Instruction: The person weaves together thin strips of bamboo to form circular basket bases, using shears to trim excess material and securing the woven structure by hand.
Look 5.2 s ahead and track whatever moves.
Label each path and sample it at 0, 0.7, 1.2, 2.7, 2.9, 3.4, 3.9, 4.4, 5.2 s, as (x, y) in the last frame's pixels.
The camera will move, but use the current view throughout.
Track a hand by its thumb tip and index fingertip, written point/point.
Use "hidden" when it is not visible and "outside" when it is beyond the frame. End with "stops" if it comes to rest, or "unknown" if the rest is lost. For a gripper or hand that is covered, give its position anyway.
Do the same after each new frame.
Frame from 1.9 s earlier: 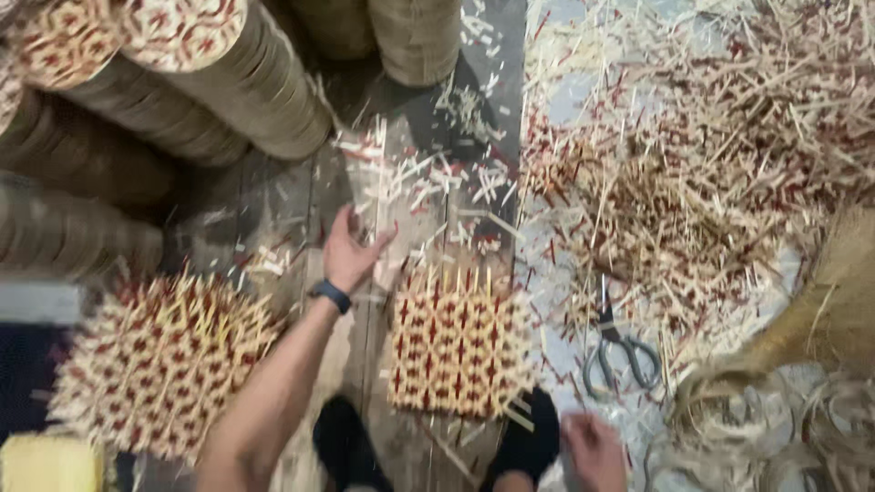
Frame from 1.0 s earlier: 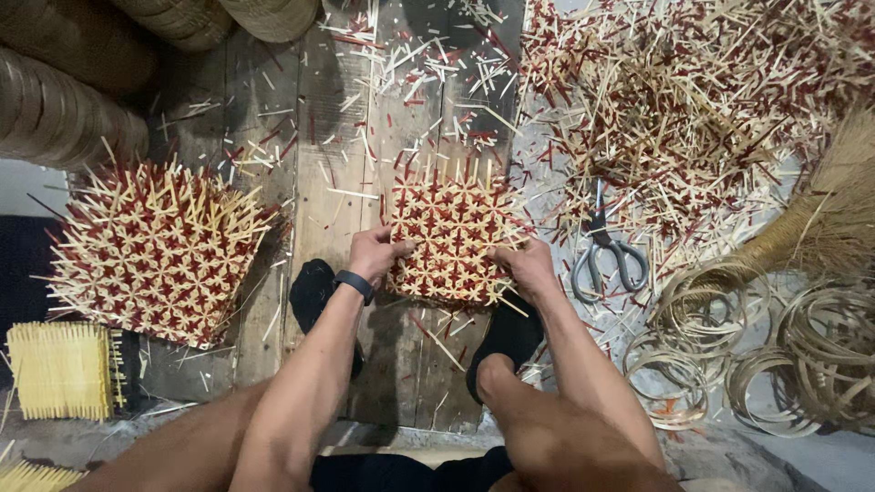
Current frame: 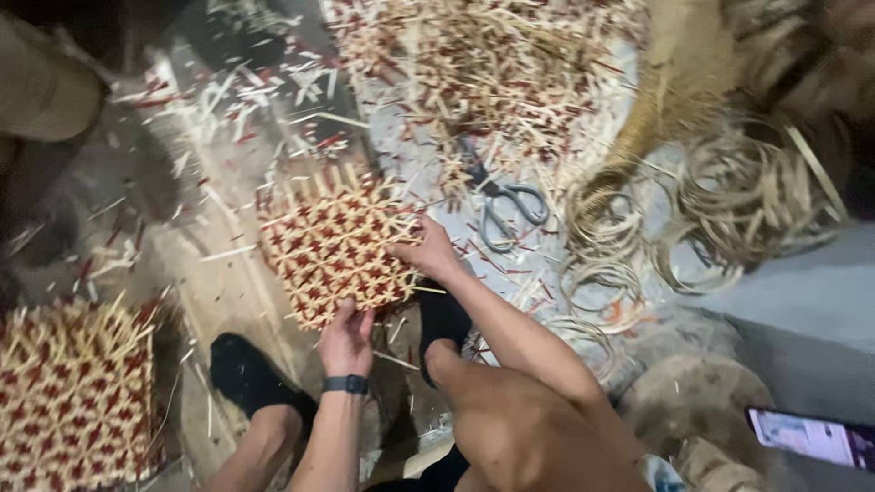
thin bamboo ring: hidden (608, 220) (538, 248) (287, 270) (319, 291) (308, 265) (335, 251) (339, 250) (342, 247)
left hand: (347, 305)/(343, 299) (389, 325)/(395, 328) (485, 281)/(481, 254) (198, 255)/(223, 266) (233, 242)/(252, 264) (230, 227)/(242, 252) (278, 250)/(277, 253) (298, 257)/(288, 255) (301, 254)/(291, 252)
right hand: (391, 246)/(399, 220) (587, 263)/(593, 258) (513, 260)/(512, 257) (360, 221)/(345, 240) (357, 218)/(350, 247) (340, 206)/(356, 233) (366, 224)/(376, 216) (373, 231)/(377, 223) (376, 230)/(381, 222)

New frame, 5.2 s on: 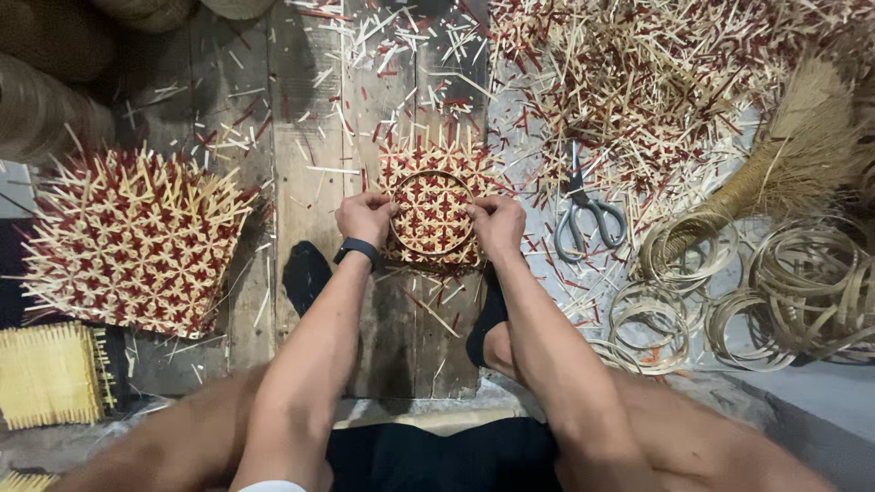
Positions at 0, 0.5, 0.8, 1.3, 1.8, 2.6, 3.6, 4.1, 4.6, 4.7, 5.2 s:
red and cream woven bamboo mat: (433, 206) (433, 206) (433, 206) (433, 206) (452, 201) (439, 207) (438, 206) (450, 203) (436, 201) (436, 198) (433, 191)
thin bamboo ring: (433, 213) (434, 214) (433, 213) (433, 216) (454, 217) (438, 216) (438, 211) (446, 214) (435, 208) (434, 203) (433, 197)
metal shears: (581, 204) (581, 204) (581, 204) (581, 204) (581, 204) (581, 204) (576, 209) (574, 212) (567, 245) (568, 264) (505, 241)
round wooden mold: hidden hidden hidden hidden hidden hidden hidden (445, 211) (437, 205) (435, 200) (433, 195)
left hand: (393, 207)/(385, 202) (393, 207)/(385, 204) (394, 199)/(385, 201) (400, 191)/(396, 190) (442, 170)/(441, 166) (437, 167)/(423, 166) (409, 191)/(404, 187) (427, 253)/(437, 244) (456, 222)/(432, 183) (454, 216)/(431, 178) (454, 216)/(428, 176)
right hand: (472, 208)/(478, 203) (474, 207)/(478, 201) (470, 206)/(474, 200) (468, 206)/(474, 209) (433, 246)/(435, 264) (465, 174)/(472, 171) (534, 132)/(542, 133) (570, 242)/(602, 222) (565, 269)/(572, 265) (559, 291)/(568, 292) (500, 258)/(525, 245)

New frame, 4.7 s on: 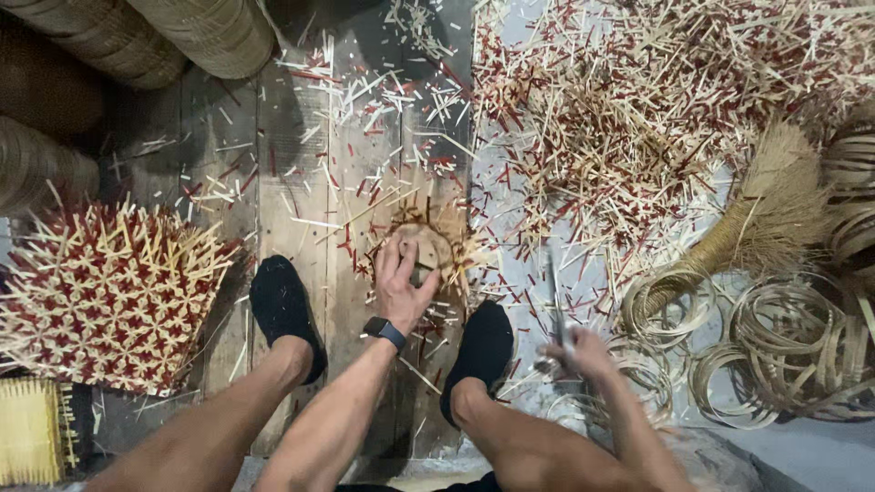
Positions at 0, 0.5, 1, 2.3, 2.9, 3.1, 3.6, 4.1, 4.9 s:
metal shears: (556, 317) (488, 297) (485, 266) (475, 254) (471, 250) (483, 252) (471, 251) stops
left hand: (436, 272)/(414, 236) (437, 271)/(411, 232) (437, 278)/(421, 237) (441, 280)/(432, 239) (438, 286)/(441, 252) (443, 288)/(423, 240) (439, 287)/(415, 240) (441, 286)/(420, 242) (435, 288)/(430, 249)
right hand: (546, 345)/(556, 345) (483, 314)/(510, 300) (498, 281)/(525, 271) (500, 271)/(513, 264) (507, 260)/(509, 258) (522, 263)/(524, 256) (502, 266)/(515, 251) (504, 274)/(519, 258) (512, 258)/(517, 253)

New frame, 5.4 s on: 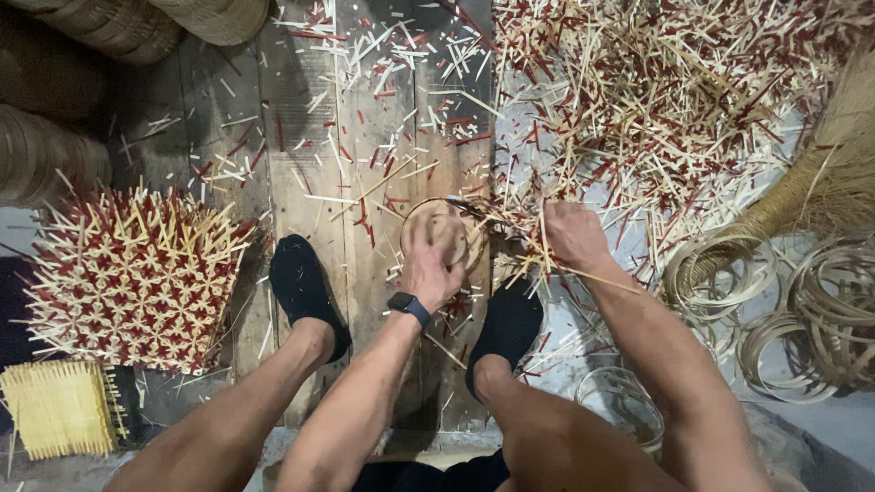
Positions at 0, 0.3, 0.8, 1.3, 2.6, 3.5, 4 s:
red and cream woven bamboo mat: (443, 235) (448, 237) (447, 237) (460, 257) (456, 250) (455, 246) (389, 221)
thin bamboo ring: (442, 235) (448, 238) (447, 237) (460, 256) (456, 248) (455, 246) (391, 223)
metal shears: (498, 219) (493, 210) (629, 179) (604, 195) stops
round wooden mold: (440, 234) (447, 237) (446, 235) (458, 253) (455, 242) (472, 249) (485, 253)
left hand: (461, 264)/(455, 220) (463, 269)/(457, 215) (453, 246)/(432, 203) (462, 215)/(452, 214) (429, 262)/(434, 257) (449, 227)/(449, 219) (358, 206)/(370, 211)
right hand: (549, 225)/(555, 215) (548, 220)/(549, 215) (597, 181)/(602, 204) (490, 243)/(493, 242) (484, 259)/(484, 264) (454, 264)/(473, 243) (501, 262)/(495, 243)

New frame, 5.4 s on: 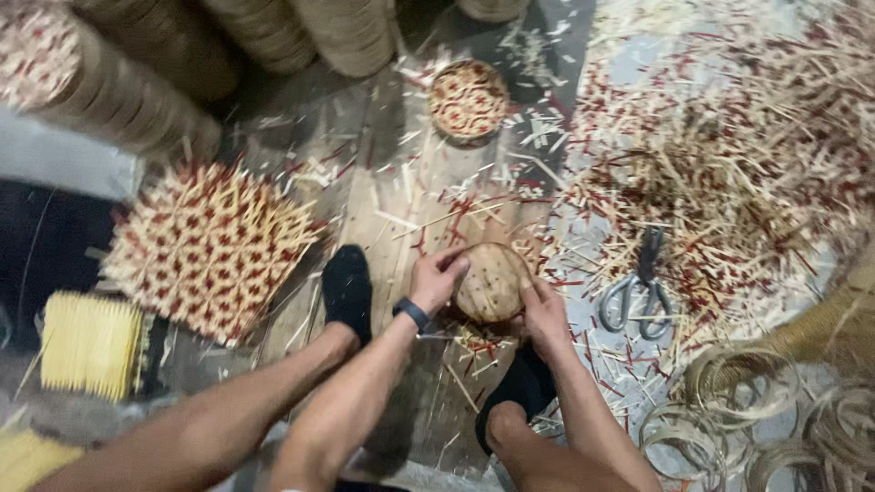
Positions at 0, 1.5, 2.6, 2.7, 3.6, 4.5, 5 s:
red and cream woven bamboo mat: (208, 253) (275, 207) (485, 270) (487, 269) (500, 273) stops
thin bamboo ring: hidden hidden hidden hidden (773, 400) (699, 401) (551, 420)
left hand: (463, 262)/(459, 249) (331, 243)/(331, 225) (445, 276)/(434, 262) (445, 276)/(431, 249) (476, 321)/(500, 283) (573, 315)/(576, 279) (530, 262)/(521, 335)
right hand: (530, 281)/(515, 277) (514, 299)/(508, 308) (522, 304)/(526, 300) (522, 305)/(526, 300) (719, 386)/(742, 395) (780, 422)/(773, 386) (524, 349)/(538, 339)

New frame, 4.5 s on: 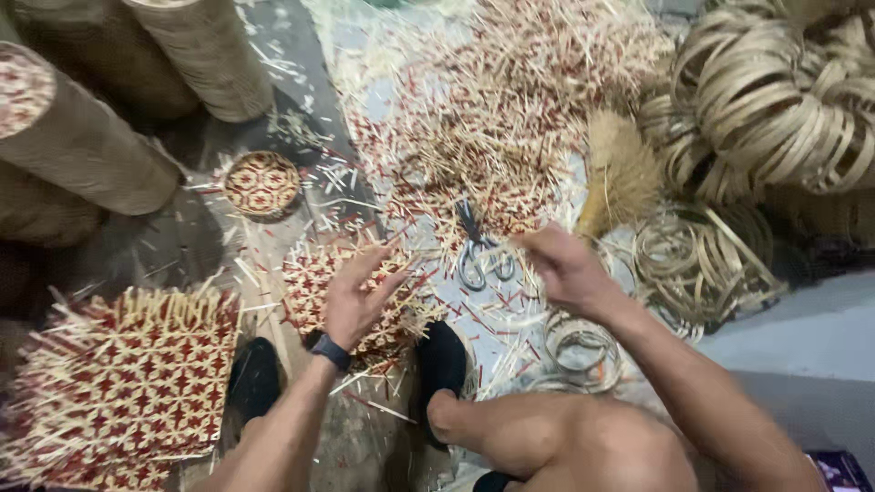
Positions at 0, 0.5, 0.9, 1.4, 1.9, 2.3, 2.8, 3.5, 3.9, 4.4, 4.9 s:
thin bamboo ring: (495, 280) (394, 356) (374, 356) (332, 292) (337, 300) (329, 281) (336, 284) (343, 283) (344, 286) (346, 288) (355, 290)
left hand: (398, 281)/(386, 255) (311, 258)/(339, 313) (297, 269)/(322, 311) (269, 255)/(283, 261) (288, 252)/(285, 277) (271, 253)/(280, 272) (283, 255)/(288, 276) (306, 290)/(300, 286) (308, 294)/(300, 292) (311, 296)/(302, 295) (319, 298)/(308, 296)
right hand: (540, 260)/(519, 241) (340, 319)/(345, 306) (324, 323)/(327, 305) (368, 237)/(356, 255) (347, 243)/(368, 271) (362, 228)/(361, 255) (360, 227)/(380, 248) (371, 265)/(373, 256) (374, 266)/(378, 258) (376, 268)/(380, 262) (385, 271)/(388, 265)

